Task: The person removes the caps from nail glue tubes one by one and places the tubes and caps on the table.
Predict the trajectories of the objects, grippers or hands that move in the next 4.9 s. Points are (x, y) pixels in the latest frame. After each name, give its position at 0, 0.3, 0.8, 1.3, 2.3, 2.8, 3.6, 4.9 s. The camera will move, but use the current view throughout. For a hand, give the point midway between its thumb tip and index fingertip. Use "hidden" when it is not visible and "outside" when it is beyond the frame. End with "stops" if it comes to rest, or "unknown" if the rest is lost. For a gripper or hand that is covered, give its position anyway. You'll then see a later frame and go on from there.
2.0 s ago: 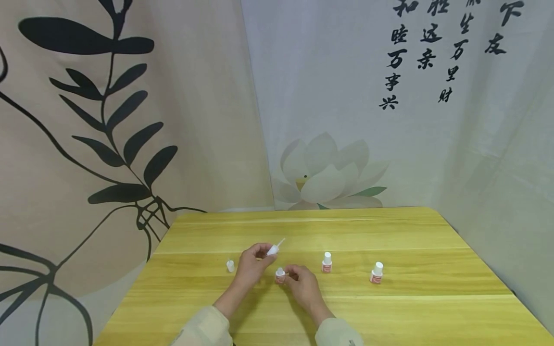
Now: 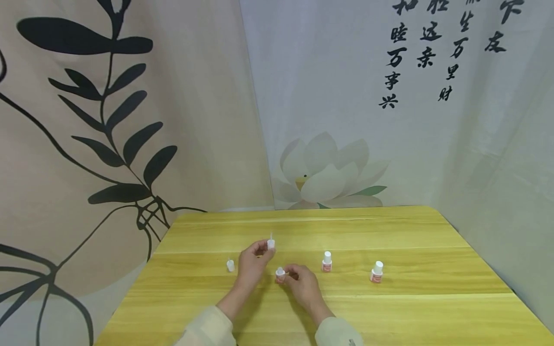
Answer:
white nail glue cap with brush: (271, 244) (271, 247) (272, 246) (278, 242) (277, 245) (278, 247) (278, 253) (279, 257)
left hand: (268, 246) (269, 249) (269, 248) (274, 245) (275, 247) (275, 248) (274, 255) (275, 261)

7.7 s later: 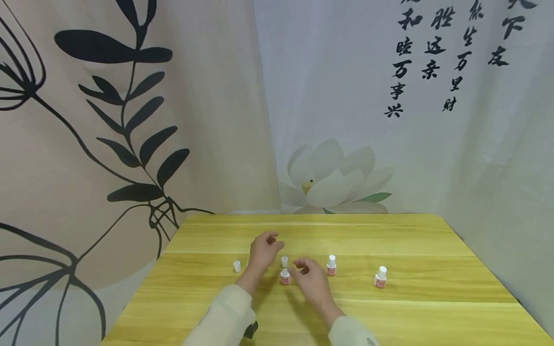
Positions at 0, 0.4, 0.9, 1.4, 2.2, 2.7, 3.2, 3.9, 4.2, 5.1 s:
left hand: (276, 238) (281, 233) (290, 229) (308, 234) (322, 247) (325, 254) (328, 256) stops
right hand: (286, 265) (299, 247) (324, 235) (333, 246) (333, 262) (330, 263) stops

